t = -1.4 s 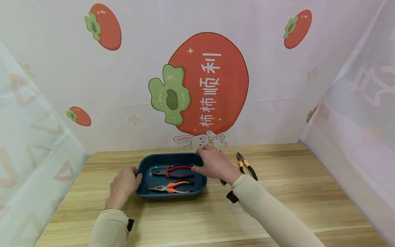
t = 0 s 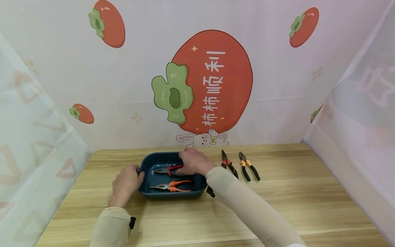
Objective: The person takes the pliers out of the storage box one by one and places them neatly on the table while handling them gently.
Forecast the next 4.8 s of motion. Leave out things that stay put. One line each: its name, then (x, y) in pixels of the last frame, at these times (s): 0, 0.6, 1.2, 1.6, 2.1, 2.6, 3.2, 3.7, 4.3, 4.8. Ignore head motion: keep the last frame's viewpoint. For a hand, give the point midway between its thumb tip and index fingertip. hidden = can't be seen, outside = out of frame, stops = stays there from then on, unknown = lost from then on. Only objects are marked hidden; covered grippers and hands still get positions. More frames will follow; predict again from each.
red and black combination pliers: (172, 170) (172, 170) (172, 170) (172, 171) (172, 170) (173, 171) (173, 169) (172, 164) (172, 161) (173, 159)
right hand: (174, 166) (172, 169) (170, 172) (171, 172) (170, 173) (171, 174) (171, 171) (171, 165) (172, 165) (173, 163)

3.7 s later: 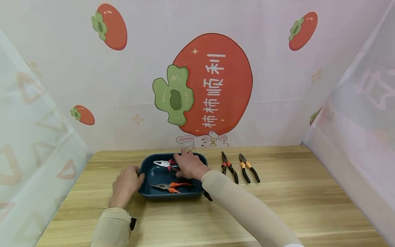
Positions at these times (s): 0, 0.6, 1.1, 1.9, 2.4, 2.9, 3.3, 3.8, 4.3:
red and black combination pliers: (172, 165) (172, 163) (173, 161) (187, 161) (198, 161) (214, 161) (226, 162) (238, 160) (250, 159)
right hand: (171, 167) (172, 166) (174, 164) (187, 164) (198, 165) (214, 166) (225, 167) (238, 164) (249, 163)

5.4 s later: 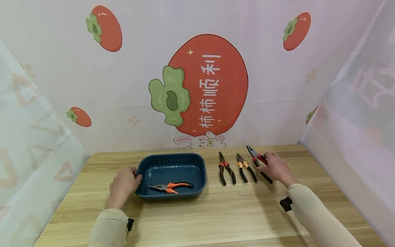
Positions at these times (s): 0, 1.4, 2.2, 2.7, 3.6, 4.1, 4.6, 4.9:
right hand: (258, 165) (260, 169) (259, 171) (260, 171) (251, 167) (239, 165) (224, 165) (214, 164)

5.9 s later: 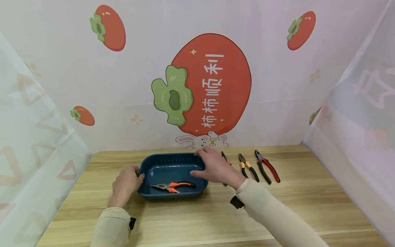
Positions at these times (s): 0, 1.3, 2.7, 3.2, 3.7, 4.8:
orange and black needle-nose pliers: (172, 187) (172, 187) (173, 186) (176, 182) (177, 183) (179, 177)
right hand: (190, 165) (170, 183) (174, 187) (175, 184) (174, 186) (177, 179)

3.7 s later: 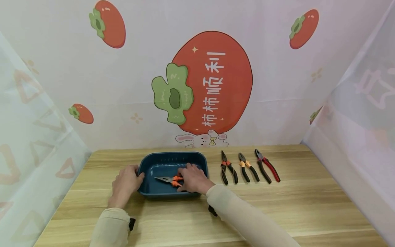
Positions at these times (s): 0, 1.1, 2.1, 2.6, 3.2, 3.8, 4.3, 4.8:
orange and black needle-nose pliers: (177, 182) (179, 176) (190, 170) (203, 165) (220, 164) (239, 163) (251, 162) (263, 161)
right hand: (174, 185) (176, 179) (189, 173) (202, 169) (218, 167) (239, 166) (251, 165) (262, 165)

